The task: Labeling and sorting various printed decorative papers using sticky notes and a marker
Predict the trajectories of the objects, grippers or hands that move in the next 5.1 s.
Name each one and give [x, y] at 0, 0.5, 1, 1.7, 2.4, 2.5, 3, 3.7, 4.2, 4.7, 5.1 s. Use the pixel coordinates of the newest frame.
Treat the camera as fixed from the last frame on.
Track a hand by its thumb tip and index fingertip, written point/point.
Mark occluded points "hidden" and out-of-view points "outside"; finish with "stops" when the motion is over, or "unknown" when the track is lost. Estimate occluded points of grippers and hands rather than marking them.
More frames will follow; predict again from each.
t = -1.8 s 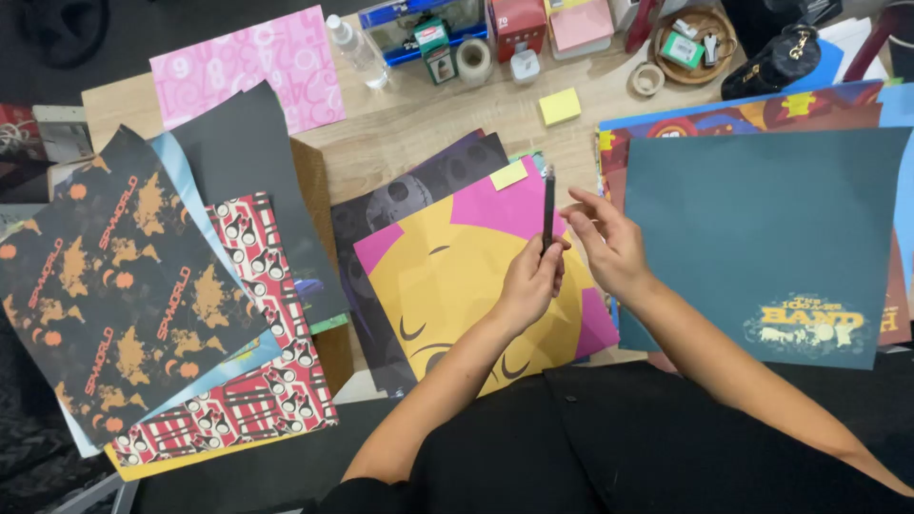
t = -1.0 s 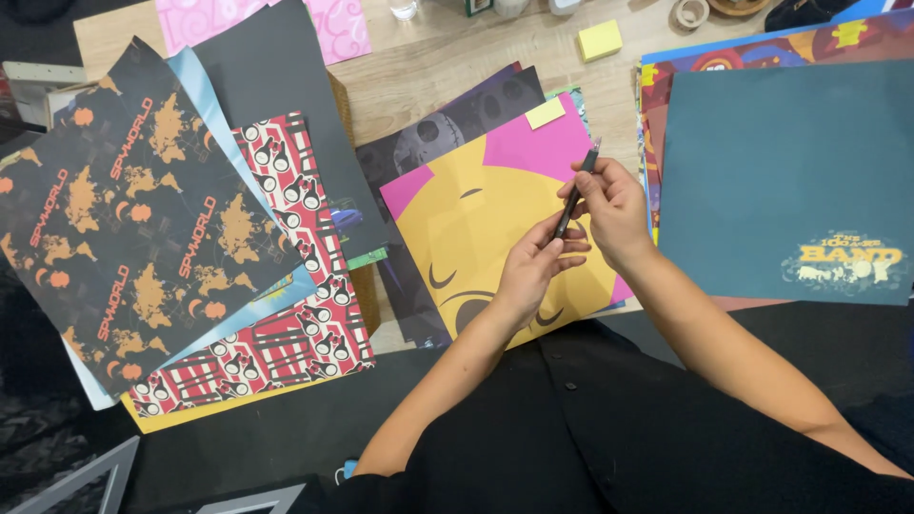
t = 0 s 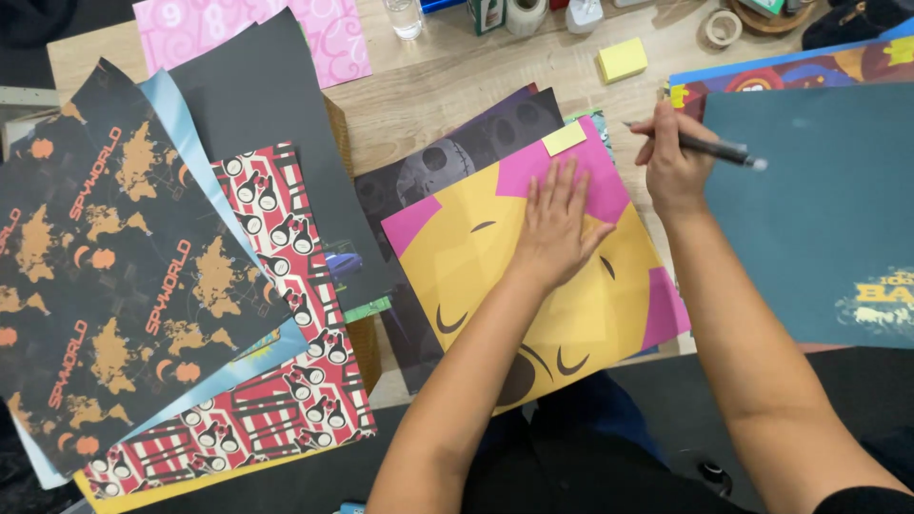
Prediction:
black pen: [695, 143] [614, 121] [613, 117] stops
left hand: [615, 225]/[588, 176] [612, 212]/[575, 153] stops
right hand: [665, 101]/[636, 121] [563, 129]/[559, 126] [569, 128]/[580, 134] [570, 127]/[580, 133] [570, 127]/[582, 132] [570, 125]/[581, 133] [572, 125]/[583, 133] stops

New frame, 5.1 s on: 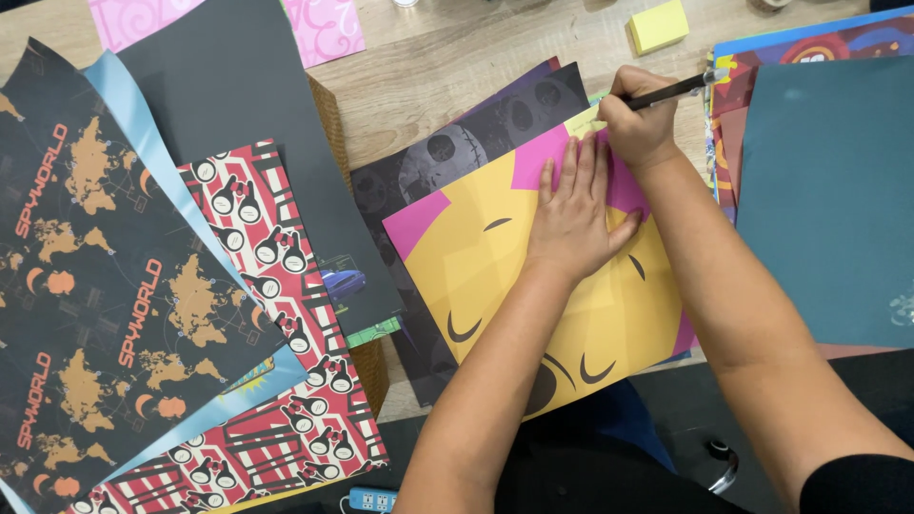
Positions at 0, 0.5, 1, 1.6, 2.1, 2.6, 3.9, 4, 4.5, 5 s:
black pen: [656, 96] [664, 92] [666, 92] [668, 90] [690, 77] [747, 345] [719, 332] [738, 321] [752, 327] [811, 314]
yellow and pink bear-face paper bundle with sticky note: [538, 270] [538, 270] [538, 270] [538, 270] [538, 270] [538, 270] [538, 267] [537, 258] stops
left hand: [639, 214]/[603, 144] [640, 213]/[603, 144] [640, 213]/[605, 146] [640, 212]/[605, 144] [640, 214]/[604, 144] [609, 332]/[603, 290] [578, 364]/[631, 339] [601, 369]/[625, 346] [612, 413]/[601, 350] [601, 396]/[601, 347]
right hand: [607, 105]/[618, 115] [612, 103]/[622, 112] [613, 102]/[625, 112] [614, 99]/[625, 111] [622, 97]/[628, 102] [704, 313]/[725, 302] [679, 316]/[719, 292] [690, 304]/[730, 283] [718, 306]/[742, 287] [765, 279]/[750, 282]

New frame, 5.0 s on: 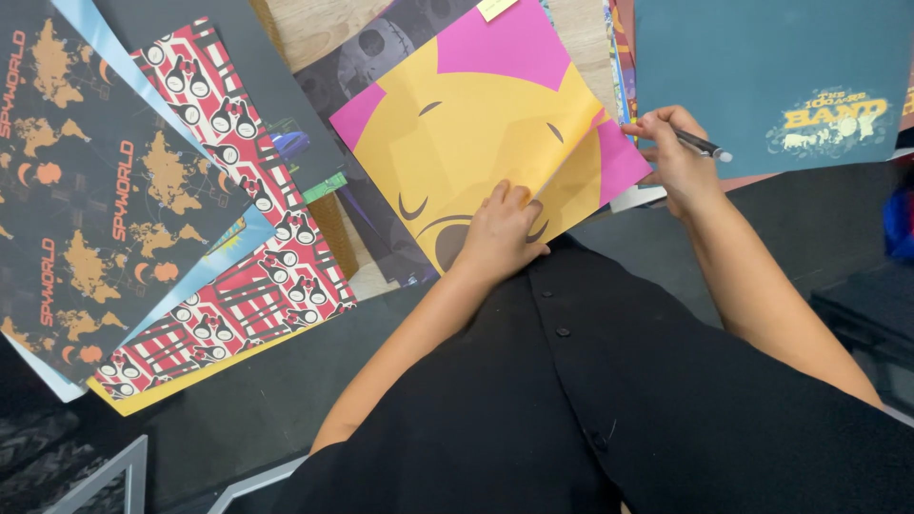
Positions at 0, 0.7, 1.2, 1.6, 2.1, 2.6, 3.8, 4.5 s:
black pen: [685, 138] [691, 141] [695, 144] [690, 144] [748, 35] outside outside outside
left hand: [541, 255]/[535, 211] [545, 257]/[534, 219] [522, 219]/[538, 191] [541, 250]/[538, 214] [553, 246]/[552, 189] [523, 67]/[493, 18] [515, 56]/[487, 14] [516, 56]/[488, 14]
right hand: [647, 115]/[641, 124] [630, 152]/[647, 126] [649, 130]/[650, 126] [633, 154]/[652, 130] [682, 41]/[669, 45] outside outside/[511, 3] outside/[518, 1]

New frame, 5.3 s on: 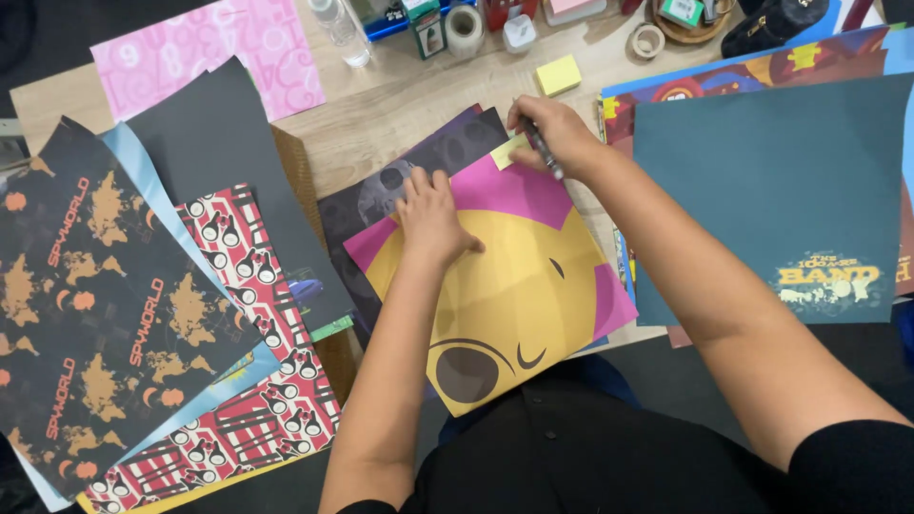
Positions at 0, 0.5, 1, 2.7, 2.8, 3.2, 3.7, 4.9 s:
black pen: [540, 147] [689, 242] outside hidden hidden [686, 203] [654, 322] hidden
yellow and pink bear-face paper bundle with sticky note: [490, 274] [522, 288] [755, 337] hidden [785, 202] [785, 202] [785, 202] hidden
teal paper with BAND logo: [767, 204] [767, 204] [767, 204] [497, 255] [499, 256] [505, 245] [490, 257] [733, 211]
stack of colorful red and blue patterned papers: [757, 74] [757, 74] [761, 74] [418, 172] [420, 172] [429, 165] [432, 177] [474, 262]
left hand: [480, 256]/[445, 189] [525, 229]/[497, 205] [657, 108]/[631, 73] [406, 303]/[380, 288] [408, 305]/[383, 287] [411, 298]/[385, 274] [408, 299]/[385, 282] [423, 294]/[402, 286]
right hand: [508, 159]/[513, 126] [608, 236]/[616, 218] [883, 361]/[910, 325] unknown

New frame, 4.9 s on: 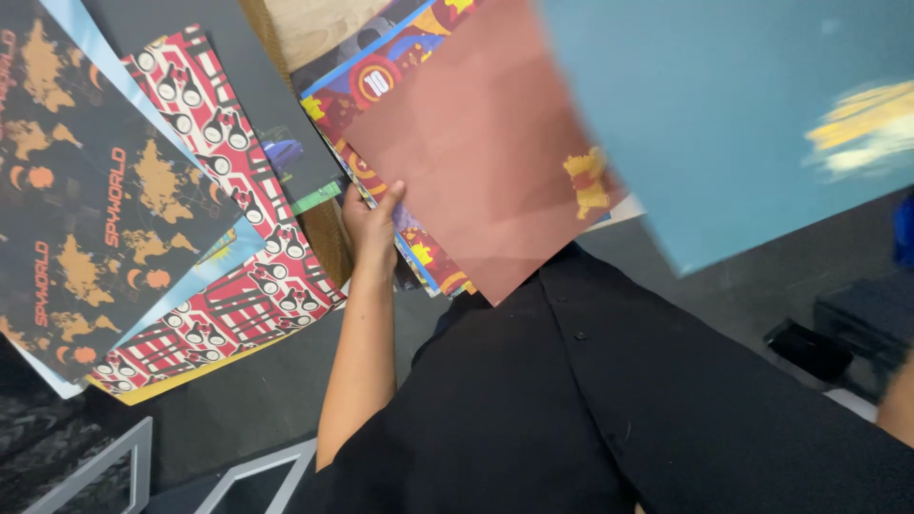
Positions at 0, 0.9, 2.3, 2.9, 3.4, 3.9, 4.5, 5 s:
black pen: hidden [670, 180] outside outside outside outside outside outside
yellow and pink bear-face paper bundle with sticky note: hidden hidden [804, 49] [685, 87] [584, 118] [526, 143] [515, 142] [515, 142]
teal paper with BAND logo: [743, 93] [531, 132] [544, 136] [533, 144] [460, 219] hidden hidden hidden
stack of colorful red and blue patterned papers: [457, 143] [395, 70] [423, 40] [434, 48] [423, 41] [427, 39] stops
left hand: [403, 179]/[381, 173] [412, 177]/[385, 169] [419, 146]/[418, 148] [430, 162]/[373, 136] [378, 133]/[414, 119] [422, 143]/[386, 119] [583, 79]/[563, 28] [576, 86]/[558, 25]
right hand: [853, 137]/[882, 129] [654, 169]/[684, 151] outside unknown

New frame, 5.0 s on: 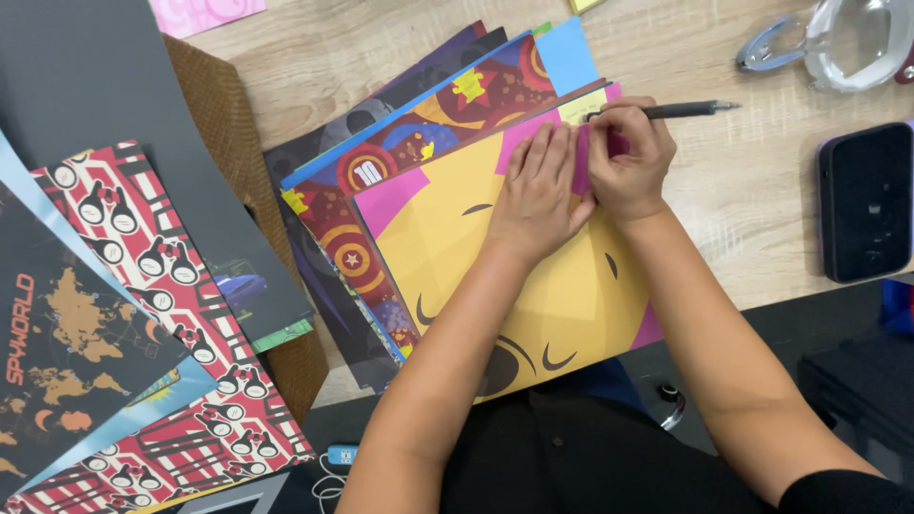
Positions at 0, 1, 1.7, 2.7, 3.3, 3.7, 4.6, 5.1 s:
black pen: [661, 111] [657, 114] [660, 110] [660, 117] [660, 119] [662, 117] [704, 90] [669, 104]
right hand: [597, 114]/[598, 125] [592, 119]/[591, 130] [593, 118]/[593, 129] [598, 116]/[599, 129] [600, 117]/[599, 129] [595, 116]/[596, 128] [629, 70]/[644, 78] [611, 89]/[634, 113]

